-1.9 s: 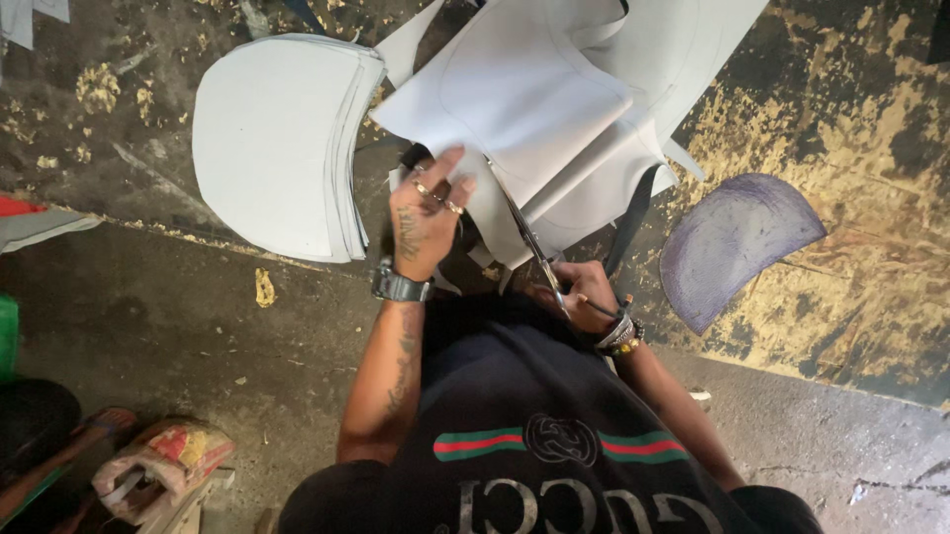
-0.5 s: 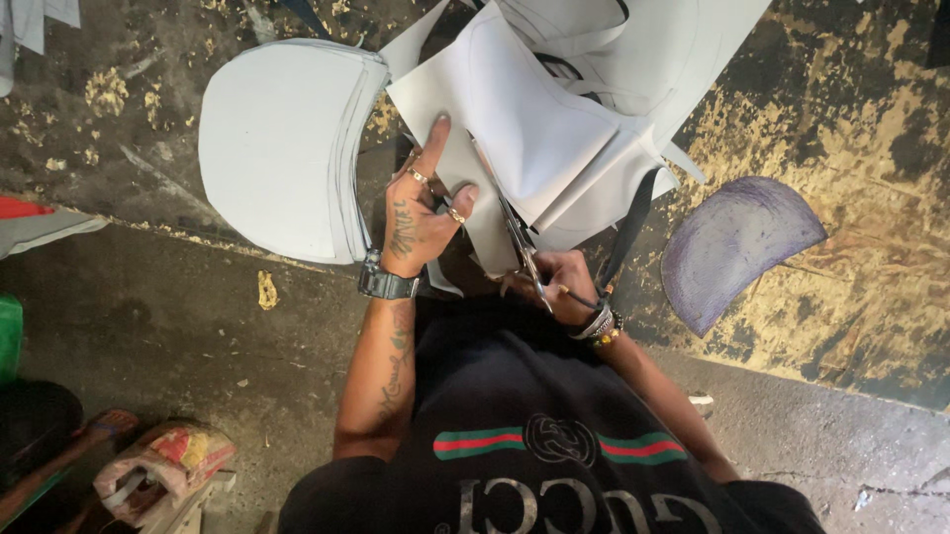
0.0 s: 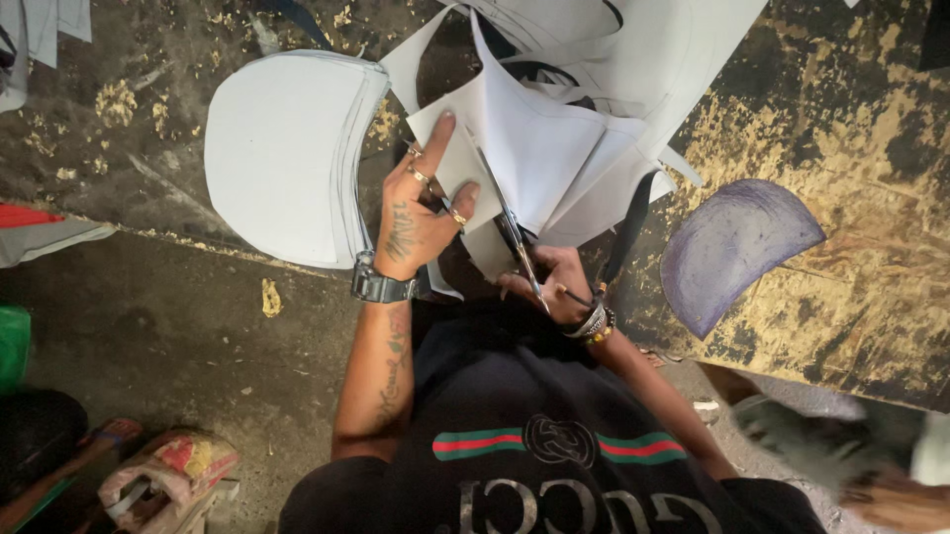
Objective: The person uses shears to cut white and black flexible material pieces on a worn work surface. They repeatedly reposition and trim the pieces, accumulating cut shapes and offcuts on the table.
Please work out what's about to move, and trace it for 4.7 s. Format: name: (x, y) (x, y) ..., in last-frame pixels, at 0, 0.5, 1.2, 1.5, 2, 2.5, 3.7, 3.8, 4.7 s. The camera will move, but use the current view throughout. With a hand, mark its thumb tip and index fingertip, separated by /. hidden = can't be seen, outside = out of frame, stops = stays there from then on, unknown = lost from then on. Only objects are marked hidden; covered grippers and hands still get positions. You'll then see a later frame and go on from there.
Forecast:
large metal shears: (509, 225) (510, 216) (636, 217) (627, 218) (633, 204) (656, 180) (662, 201) (665, 204) (543, 299)
white sheet with black backing: (546, 151) (556, 161) (514, 149) (514, 149) (514, 149) (514, 149) (562, 132) (562, 131) (525, 166)
white and black offcut strip: (460, 171) (470, 180) (431, 216) (412, 213) (606, 6) hidden hidden hidden hidden
left hand: (472, 190)/(448, 112) (487, 207)/(467, 132) (448, 237)/(412, 183) (424, 227)/(416, 217) (585, 47)/outside outside (481, 104)/(471, 99) (470, 99)/(463, 94) (412, 142)/(396, 138)
right hand: (503, 278)/(512, 273) (499, 267)/(508, 261) (598, 248)/(602, 258) (596, 248)/(599, 265) (598, 233)/(599, 244) (613, 210)/(614, 223) (620, 229)/(622, 244) (622, 235)/(622, 249) (550, 361)/(554, 360)

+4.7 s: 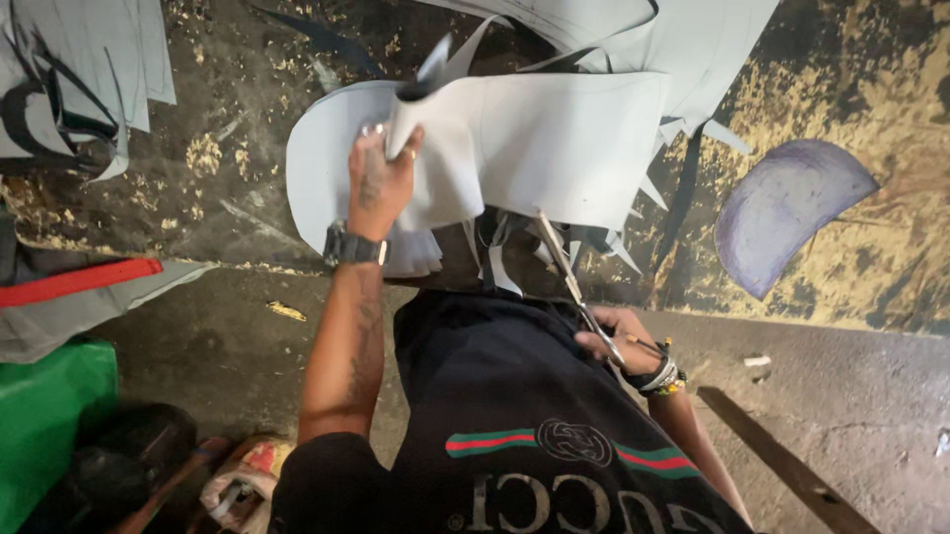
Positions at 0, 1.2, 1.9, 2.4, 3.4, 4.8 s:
large metal shears: (568, 279) (504, 221) (496, 188) (501, 156) (594, 128) (661, 113)
white sheet with black backing: (534, 145) (561, 101) (599, 74) (623, 42) (577, 40) (577, 40)
rounded white panel with black backing: hidden hidden hidden (435, 93) (443, 89) (517, 144)
left hand: (419, 134)/(405, 133) (395, 53)/(404, 66) (393, 45)/(380, 54) (397, 48)/(369, 55) (411, 91)/(398, 75) (570, 200)/(559, 180)
right hand: (579, 340)/(585, 339) (512, 275)/(492, 292) (482, 235)/(479, 245) (483, 216)/(488, 215) (565, 195)/(541, 183) (619, 189)/(593, 193)

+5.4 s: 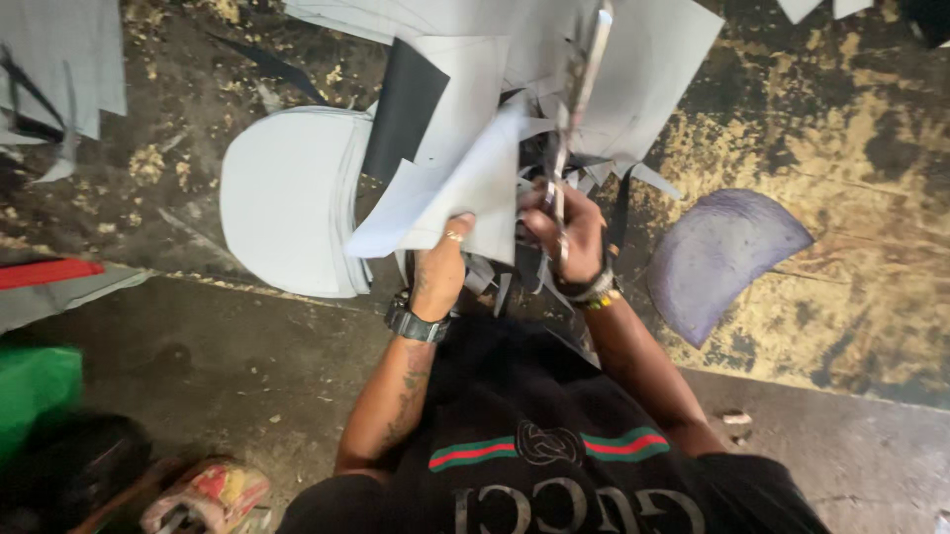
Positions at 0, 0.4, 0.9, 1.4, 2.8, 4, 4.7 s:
large metal shears: (561, 148) (510, 261) (497, 253) (496, 241) (531, 217) (537, 237) (544, 231)
rounded white panel with black backing: (453, 193) (402, 157) (427, 176) (428, 177) (469, 190) (426, 181) (428, 189)
left hand: (466, 219)/(467, 209) (439, 205)/(414, 174) (460, 215)/(447, 191) (463, 218)/(449, 192) (481, 268)/(477, 247) (358, 219)/(380, 178) (374, 226)/(372, 189)
right hand: (527, 217)/(527, 201) (526, 334)/(500, 304) (512, 324)/(501, 302) (496, 311)/(506, 296) (514, 278)/(539, 281) (522, 306)/(526, 289) (530, 288)/(558, 288)

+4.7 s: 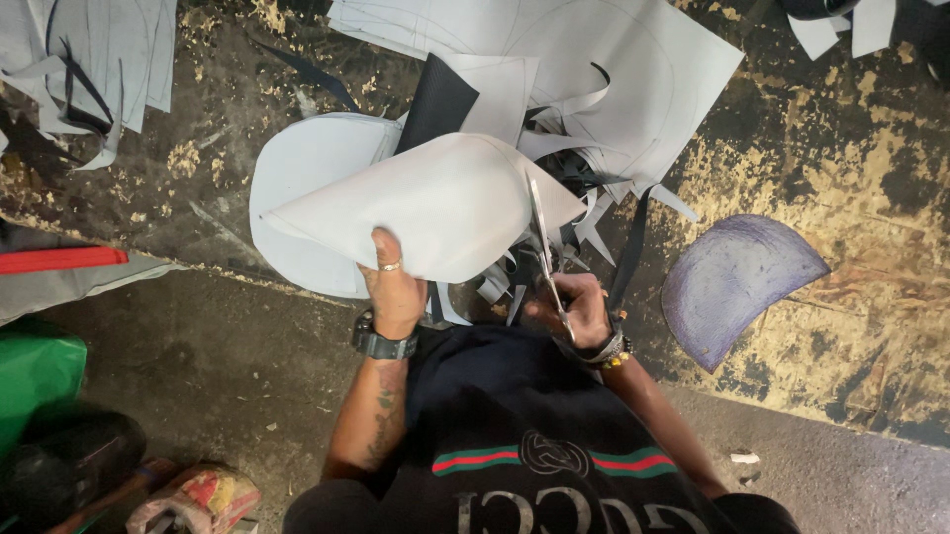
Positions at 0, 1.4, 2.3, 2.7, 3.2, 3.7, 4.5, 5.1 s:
large metal shears: (543, 252) (549, 248) (560, 257) (563, 259) (564, 262) (562, 282) (553, 279) (545, 279)
rounded white panel with black backing: (433, 205) (437, 214) (445, 208) (455, 210) (467, 199) (469, 232) (470, 243) (479, 262)
left hand: (378, 236)/(379, 202) (411, 244)/(416, 216) (424, 261)/(431, 236) (427, 272)/(431, 260) (434, 241)/(425, 205) (440, 250)/(445, 222) (453, 259)/(462, 234) (464, 279)/(481, 254)
right hand: (527, 308)/(555, 309) (532, 304)/(560, 308) (552, 308)/(580, 313) (560, 311)/(595, 310) (562, 318)/(598, 319) (568, 327)/(599, 318) (561, 321)/(575, 317) (553, 319)/(560, 313)

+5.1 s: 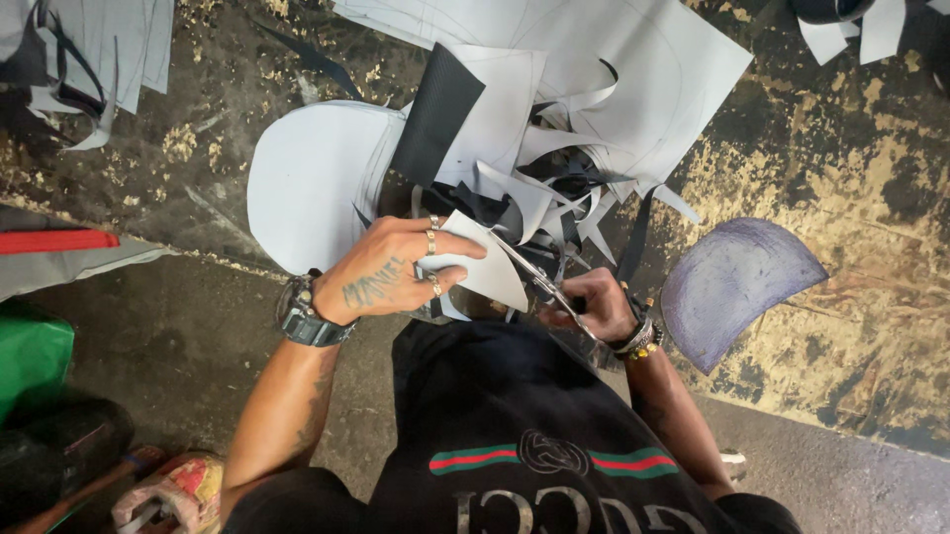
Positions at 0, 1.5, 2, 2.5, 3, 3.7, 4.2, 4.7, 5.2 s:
large metal shears: (540, 277) (508, 259) (504, 255) (503, 253) (507, 247) (557, 276) (551, 302) (543, 291) (526, 255)
rounded white panel with black backing: (478, 260) (380, 168) (401, 176) (403, 179) (428, 184) (497, 151) (434, 214) (425, 206) (448, 215)
left hand: (462, 276)/(480, 251) (426, 221)/(424, 209) (444, 229)/(439, 209) (448, 230)/(443, 210) (470, 241)/(465, 225) (356, 217)/(343, 196) (439, 231)/(438, 176) (443, 223)/(425, 190) (468, 237)/(453, 208)
right hand: (548, 317)/(554, 311) (527, 317)/(535, 319) (519, 312)/(523, 308) (510, 311)/(522, 310) (508, 305)/(505, 295) (567, 325)/(579, 322) (550, 332)/(574, 332) (542, 328)/(566, 323) (526, 320)/(528, 309)

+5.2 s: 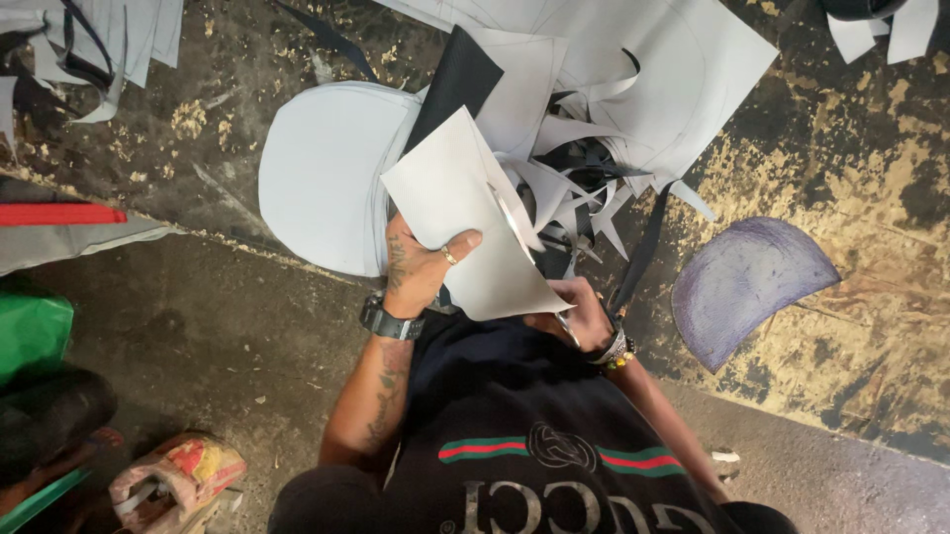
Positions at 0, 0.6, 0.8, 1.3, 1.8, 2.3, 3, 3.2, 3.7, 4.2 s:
large metal shears: (531, 255) (529, 220) (530, 213) (532, 211) (534, 211) (617, 210) (613, 215) (618, 215) (610, 212) (604, 217)
white sheet with black backing: (497, 86) (497, 86) (497, 86) (497, 86) (497, 86) (497, 86) (496, 69) (532, 67) (493, 51) (491, 128)
rounded white panel with black backing: (468, 220) (483, 231) (489, 233) (489, 236) (492, 243) (355, 169) (327, 142) stops
left hand: (476, 236)/(462, 206) (503, 250)/(494, 220) (505, 250)/(493, 217) (506, 251)/(497, 222) (510, 262)/(503, 230) (363, 168)/(325, 109) (420, 154)/(425, 134) (445, 181)/(456, 158) (334, 79)/(349, 80) (431, 171)/(428, 158)
right hand: (528, 320)/(531, 309) (531, 297)/(530, 281) (531, 291)/(530, 287) (516, 289)/(513, 269) (514, 285)/(516, 276) (579, 256)/(581, 261) (578, 263)/(579, 269) (581, 261)/(582, 265) (573, 265)/(576, 274) (568, 265)/(573, 278)

